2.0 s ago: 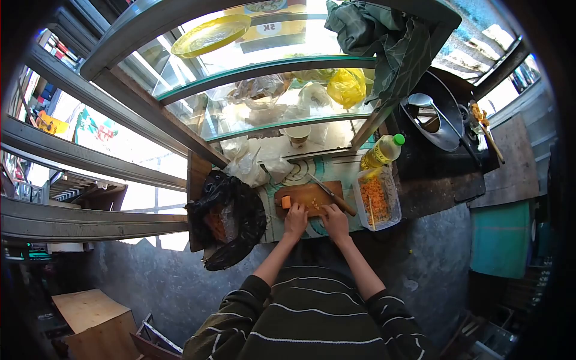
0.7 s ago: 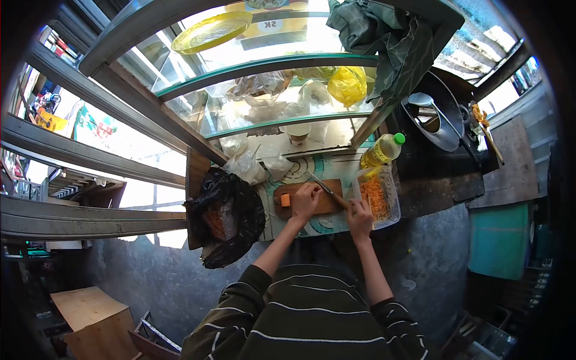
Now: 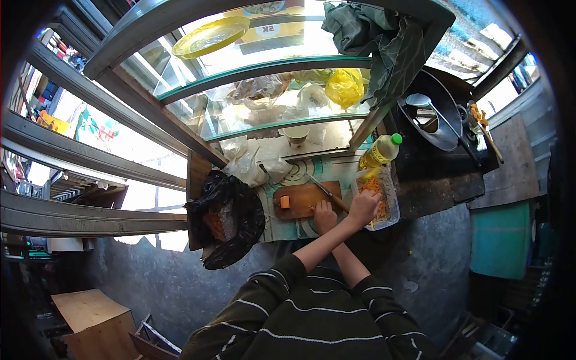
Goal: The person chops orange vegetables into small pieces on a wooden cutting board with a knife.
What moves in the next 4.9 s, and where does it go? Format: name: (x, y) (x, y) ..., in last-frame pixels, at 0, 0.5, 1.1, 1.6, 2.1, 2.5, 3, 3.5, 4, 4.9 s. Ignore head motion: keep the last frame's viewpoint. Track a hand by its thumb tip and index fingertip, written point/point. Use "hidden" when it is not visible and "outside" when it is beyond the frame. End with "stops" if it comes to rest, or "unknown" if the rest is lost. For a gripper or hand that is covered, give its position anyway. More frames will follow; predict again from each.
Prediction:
knife with wooden handle: (329, 194) (329, 194) (327, 187) (331, 211) (319, 215) (330, 217) (320, 220) (318, 218) (316, 216) (315, 214)
orange carrot chunk: (284, 202) (284, 202) (284, 202) (284, 202) (287, 199) (312, 205) (308, 206) stops
left hand: (380, 202)/(379, 198) (310, 208)/(307, 205) (343, 197)/(341, 194) (366, 202)/(370, 196) (290, 205)/(286, 190) (314, 211)/(309, 196) (309, 213)/(305, 200) stops
right hand: (312, 208)/(319, 208) (377, 198)/(378, 201) (332, 211)/(338, 198) (334, 227)/(336, 225) (327, 224)/(326, 228) (333, 225)/(330, 232) (325, 228)/(325, 233) (322, 227)/(324, 233) (319, 222)/(321, 228) (317, 219)/(321, 227)

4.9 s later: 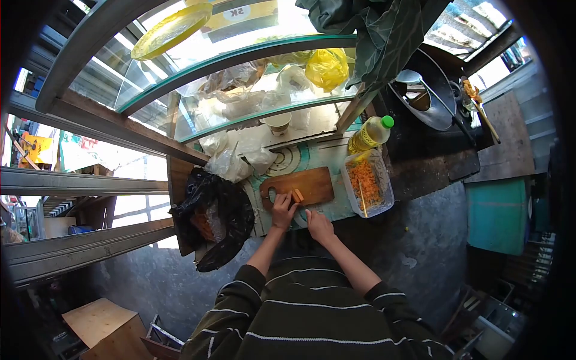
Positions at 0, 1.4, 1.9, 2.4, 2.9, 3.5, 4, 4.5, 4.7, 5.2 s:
knife with wooden handle: (303, 208) (316, 203) (303, 210) (304, 213) (300, 211) (296, 203) (302, 205) (313, 192) (307, 180) (315, 194)
orange carrot chunk: (295, 196) (294, 193) (292, 196) (292, 196) (291, 196) (291, 195) (290, 198) (281, 198) (264, 196) (263, 196)
orange carrot slices: (300, 194) (313, 187) (313, 188) (313, 188) (313, 188) (313, 188) (313, 188) (313, 188) (302, 189) (273, 192)
left hand: (297, 204)/(291, 191) (299, 196)/(291, 190) (288, 193)/(287, 193) (288, 196)/(286, 194) (287, 196)/(285, 195) (288, 196)/(287, 194) (287, 196)/(287, 194) (285, 200)/(275, 195) (270, 198)/(262, 198) (285, 202)/(276, 191)
right hand: (307, 211)/(312, 217) (320, 209)/(319, 218) (308, 214)/(308, 222) (308, 216)/(310, 221) (305, 216)/(310, 223) (300, 205)/(303, 213) (308, 211)/(311, 222) (312, 193)/(320, 190) (307, 190)/(314, 187) (312, 198)/(316, 203)

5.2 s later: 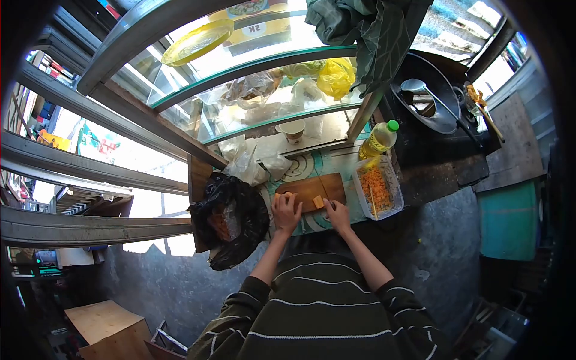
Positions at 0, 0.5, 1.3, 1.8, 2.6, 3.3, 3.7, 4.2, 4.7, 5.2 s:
knife with wooden handle: (328, 197) (331, 209) (322, 201) (333, 197) (335, 205) (331, 208) (329, 205) (331, 209) (328, 205) (327, 203)
left hand: (299, 204)/(291, 194) (321, 204)/(317, 190) (318, 203)/(315, 192) (318, 205)/(316, 187) (321, 202)/(316, 191) (318, 202)/(318, 192) (324, 199)/(322, 189) stops
right hand: (324, 200)/(329, 206) (333, 214)/(332, 227) (326, 206)/(329, 218) (336, 203)/(336, 218) (339, 213)/(338, 223) (334, 213)/(334, 218) (332, 212)/(329, 220) (336, 216)/(335, 223) (332, 210)/(331, 220) (331, 206)/(332, 218)

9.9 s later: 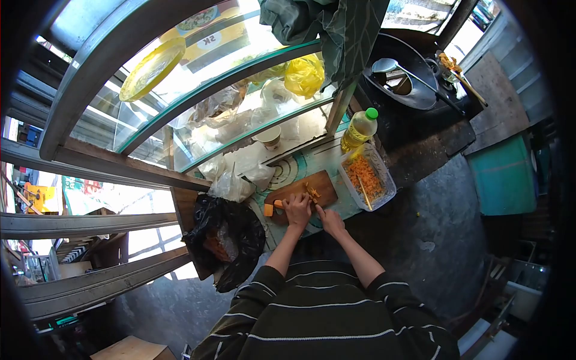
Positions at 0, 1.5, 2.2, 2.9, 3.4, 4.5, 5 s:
knife with wooden handle: (313, 201) (323, 210) (317, 210) stops

